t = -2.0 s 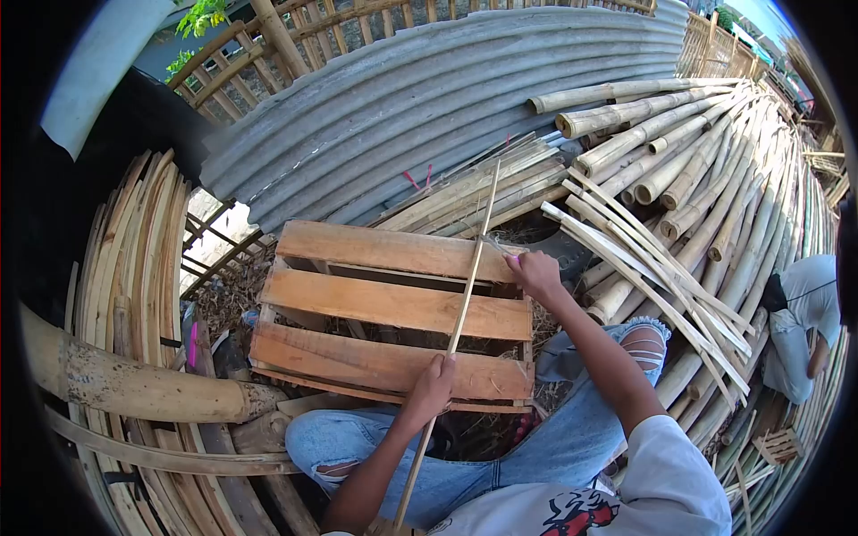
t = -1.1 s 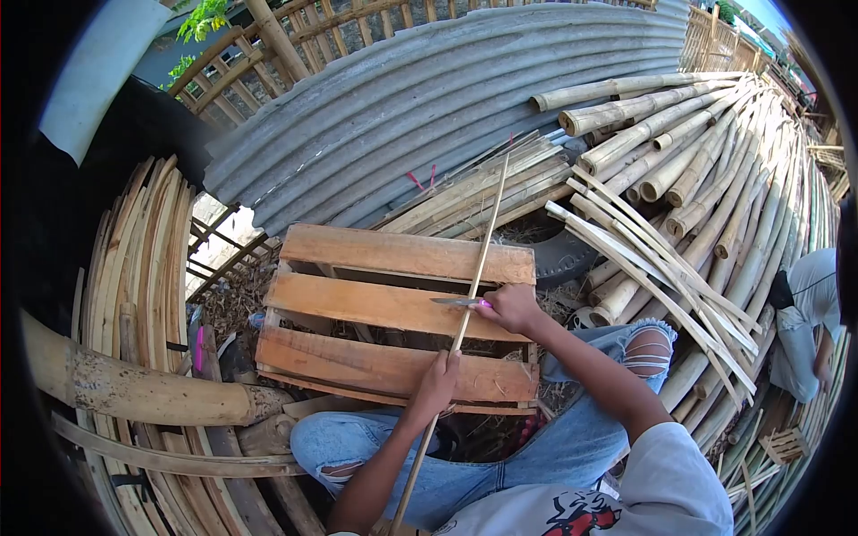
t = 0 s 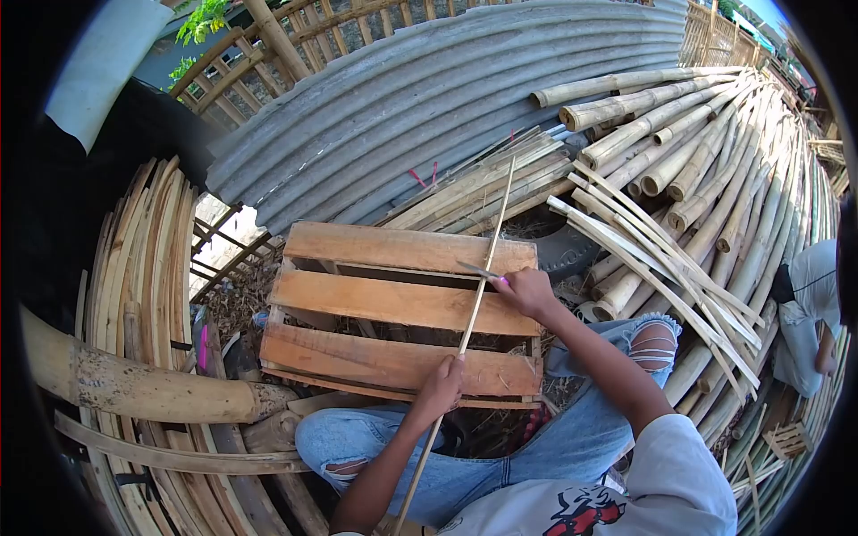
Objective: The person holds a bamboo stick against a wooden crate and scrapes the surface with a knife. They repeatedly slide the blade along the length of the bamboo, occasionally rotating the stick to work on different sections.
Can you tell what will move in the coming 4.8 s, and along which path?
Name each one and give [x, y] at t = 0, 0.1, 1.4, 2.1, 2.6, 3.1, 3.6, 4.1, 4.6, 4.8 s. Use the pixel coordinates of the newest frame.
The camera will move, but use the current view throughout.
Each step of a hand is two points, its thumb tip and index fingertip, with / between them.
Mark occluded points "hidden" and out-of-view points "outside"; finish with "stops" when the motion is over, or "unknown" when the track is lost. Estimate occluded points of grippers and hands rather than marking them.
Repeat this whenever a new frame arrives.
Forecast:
thin bamboo strip: [466, 338] [467, 337] [472, 336] [474, 356] [468, 362] [470, 369] [471, 366] [489, 370] [491, 367] [492, 361]
knife with pink handle: [495, 277] [518, 249] [504, 274] [508, 263] [498, 294] [494, 290] [521, 245] [538, 229] stops
left hand: [460, 358]/[460, 378] [459, 355]/[458, 375] [460, 358]/[467, 379] [460, 384]/[469, 406] [449, 402]/[458, 424] [456, 405]/[466, 426] [452, 417]/[461, 436] [461, 426]/[468, 446] [464, 431]/[470, 448] [462, 437]/[471, 454]
right hand: [493, 282]/[511, 291] [518, 252]/[534, 268] [504, 279]/[523, 288] [507, 267]/[526, 279] [498, 299]/[519, 303] [493, 297]/[514, 298] [519, 250]/[541, 262] [536, 231]/[553, 245] [524, 239]/[537, 258] [522, 242]/[532, 252]

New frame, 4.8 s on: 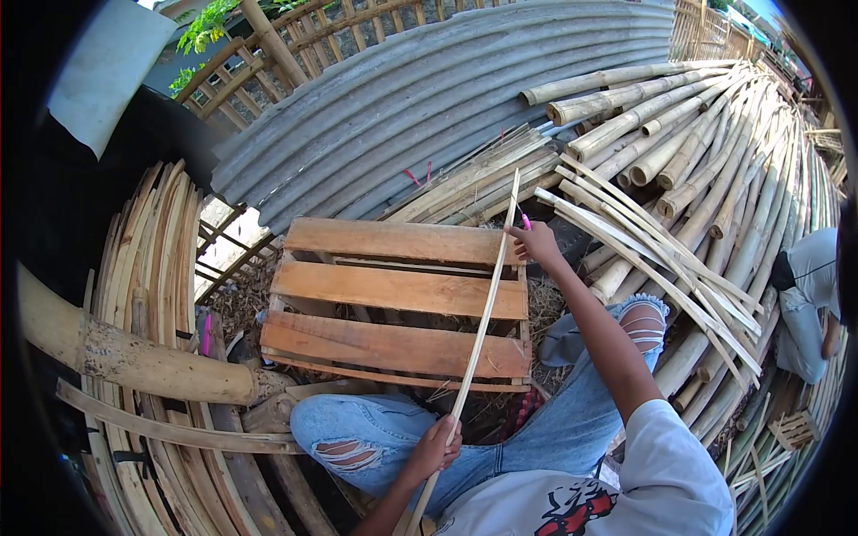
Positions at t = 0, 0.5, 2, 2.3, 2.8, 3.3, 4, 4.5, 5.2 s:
thin bamboo strip: [479, 342] [479, 334] [431, 249] [423, 258] [439, 258] [442, 260] [457, 263] [446, 269] [444, 272]
knife with pink handle: [524, 218] [528, 204] [448, 249] [445, 210] [462, 231] [456, 250] [498, 188] [461, 244] [477, 228]
left hand: [450, 416]/[460, 434] [452, 416]/[459, 430] [428, 270]/[436, 290] [421, 267]/[426, 293] [431, 274]/[433, 301] [430, 276]/[430, 304] [439, 286]/[438, 317] [441, 283]/[442, 307] [441, 286]/[440, 310]
right hand: [507, 229]/[518, 239] [508, 217]/[510, 224] [441, 256]/[468, 261] [437, 215]/[467, 226] [456, 237]/[484, 241] [453, 258]/[479, 257] [493, 190]/[512, 208] [459, 249]/[486, 253] [470, 236]/[494, 247]

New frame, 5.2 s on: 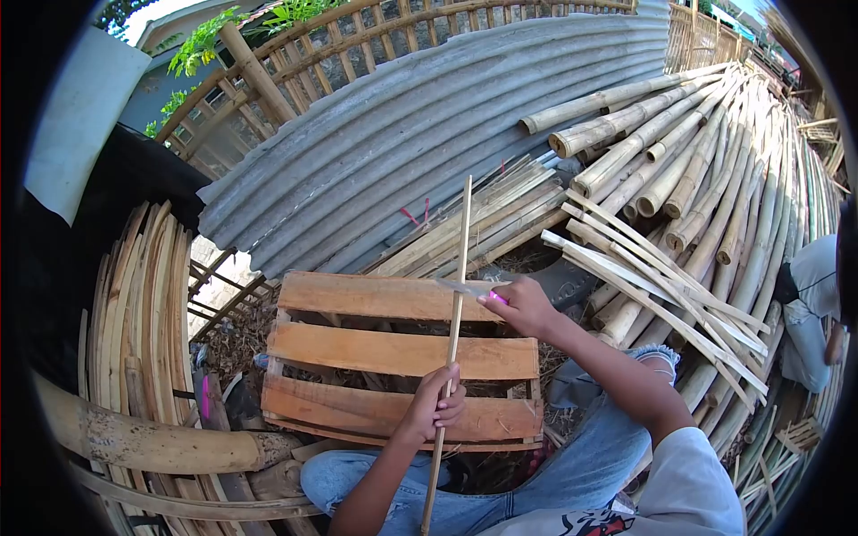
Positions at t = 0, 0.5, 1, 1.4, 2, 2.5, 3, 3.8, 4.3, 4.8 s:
thin bamboo strip: [453, 348] [456, 350] [453, 352] [453, 354] [456, 354] [462, 362] [457, 374] [458, 370] [465, 372] [504, 379]
knife with pink handle: [487, 295] [486, 297] [468, 336] [471, 336] [480, 306] [476, 336] [477, 335] [485, 302] [512, 256] [546, 235]
left hand: [450, 363]/[450, 388] [452, 365]/[454, 389] [450, 365]/[452, 389] [450, 363]/[453, 386] [452, 364]/[454, 390] [459, 368]/[462, 396] [458, 366]/[459, 393] [458, 363]/[461, 390] [462, 371]/[462, 397] [494, 387]/[489, 415]
right hand: [480, 307]/[504, 313] [480, 303]/[504, 312] [465, 348]/[485, 341] [475, 345]/[488, 341] [481, 320]/[492, 323] [481, 330]/[495, 331] [483, 322]/[496, 325] [491, 304]/[503, 308] [508, 268]/[520, 276] [547, 239]/[556, 247]

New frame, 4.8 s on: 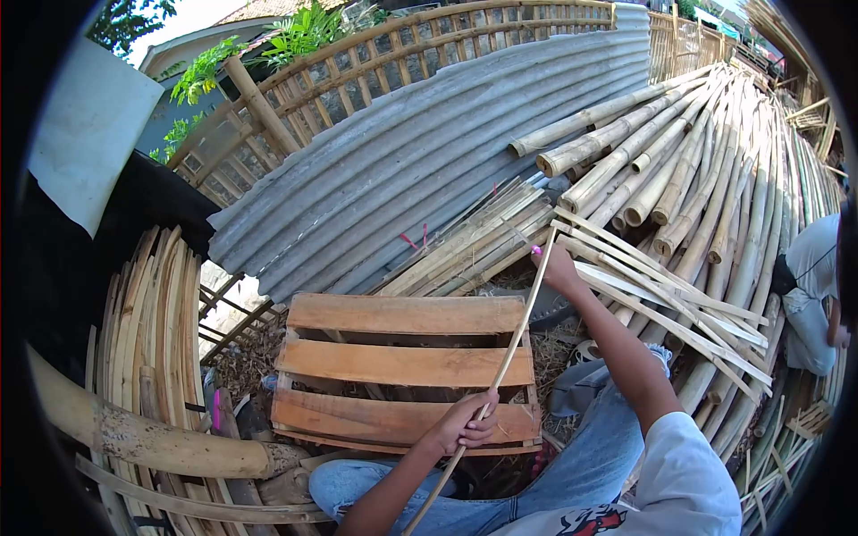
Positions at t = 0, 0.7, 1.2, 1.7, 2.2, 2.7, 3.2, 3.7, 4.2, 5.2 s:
thin bamboo strip: [497, 381] [468, 369] [462, 362] [467, 361] [467, 360] [466, 363] [454, 365] [445, 359] [445, 357] [461, 354]
knife with pink handle: [534, 249] [542, 237] [525, 248] [518, 247] [516, 249] [512, 250] [526, 252] [476, 300] [476, 299] [501, 267]
left hand: [488, 388]/[484, 415] [463, 375]/[462, 400] [459, 371]/[458, 394] [462, 371]/[460, 395] [462, 371]/[462, 395] [460, 371]/[463, 395] [451, 366]/[453, 391] [434, 362]/[438, 393] [435, 363]/[439, 394] [450, 370]/[451, 400]
right hand: [535, 253]/[544, 260] [529, 243]/[542, 259] [508, 255]/[520, 272] [497, 261]/[499, 266] [496, 261]/[497, 266] [493, 265]/[493, 266] [518, 255]/[525, 254] [474, 304]/[490, 303] [469, 314]/[488, 305] [488, 273]/[507, 286]

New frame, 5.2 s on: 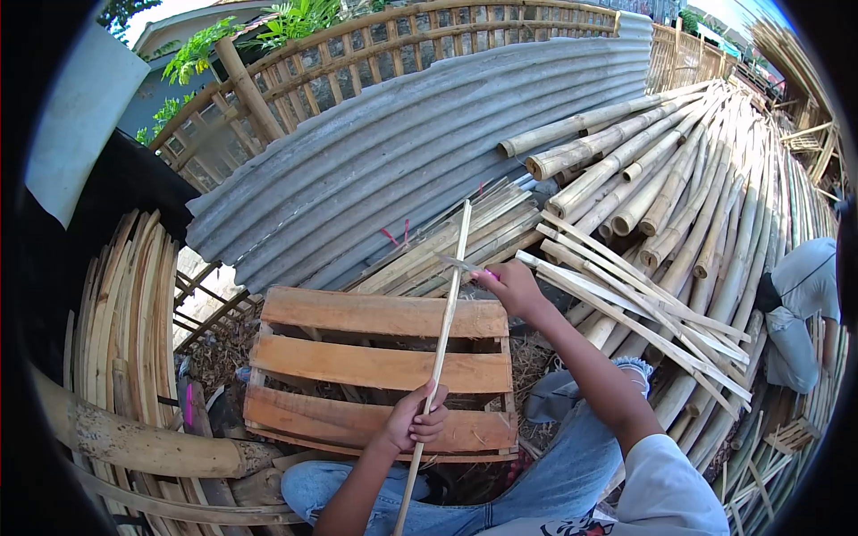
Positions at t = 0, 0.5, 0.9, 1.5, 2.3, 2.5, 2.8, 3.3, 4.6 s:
thin bamboo strip: [438, 362] [435, 361] [440, 361] [442, 356] [443, 359] [450, 363] [458, 366] [458, 361] [466, 366]
knife with pink handle: [484, 272] [465, 303] [475, 283] [477, 289] [480, 299] [509, 251] [508, 242] [500, 267] [486, 293]
left hand: [427, 378]/[427, 409] [427, 376]/[430, 404] [433, 382]/[436, 408] [430, 384]/[433, 414] [442, 382]/[441, 406] [443, 391]/[442, 413] [446, 395]/[447, 421] [442, 393]/[444, 421] [450, 395]/[451, 423]
right hand: [470, 278]/[490, 292] [457, 310]/[480, 313] [470, 291]/[492, 301] [471, 289]/[490, 297] [477, 296]/[503, 299] [500, 256]/[521, 273] [498, 251]/[517, 269] [496, 265]/[514, 281] [486, 290]/[513, 295]

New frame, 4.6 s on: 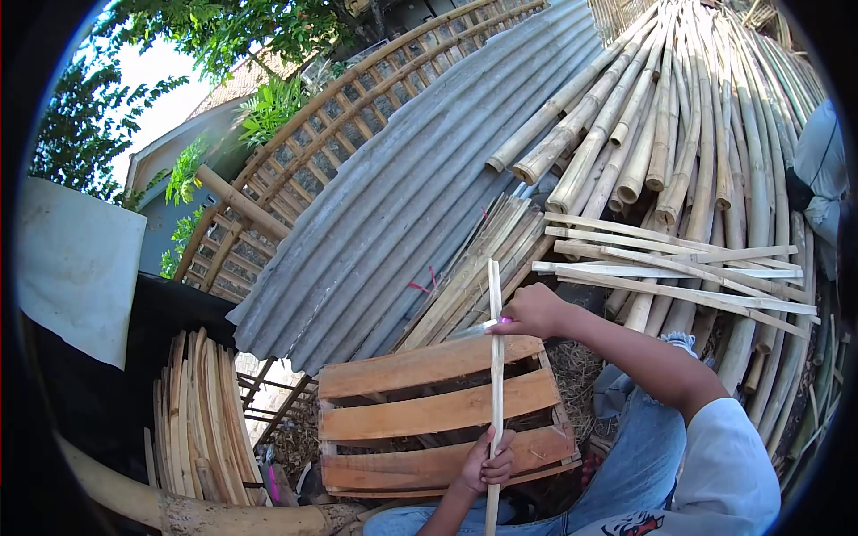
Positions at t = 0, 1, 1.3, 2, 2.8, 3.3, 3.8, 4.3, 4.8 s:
thin bamboo strip: [497, 395] [505, 390] [469, 393] [477, 389] [489, 388] [501, 393] [497, 391] [482, 392] [478, 389]
knife with pink handle: [496, 323] [517, 289] [504, 268] [492, 281] [500, 252] [507, 251] [512, 248] [490, 321] [490, 320]
left hand: [488, 426]/[496, 451] [499, 427]/[504, 451] [460, 424]/[469, 450] [465, 422]/[476, 448] [479, 426]/[488, 452] [501, 425]/[503, 447] [496, 422]/[498, 444] [480, 419]/[486, 444] [477, 419]/[483, 444]
right hand: [493, 322]/[526, 315] [507, 287]/[535, 288] [497, 268]/[524, 287] [482, 282]/[508, 287] [488, 250]/[520, 269] [498, 251]/[530, 263] [503, 252]/[533, 261] [482, 327]/[516, 323] [482, 327]/[514, 325]

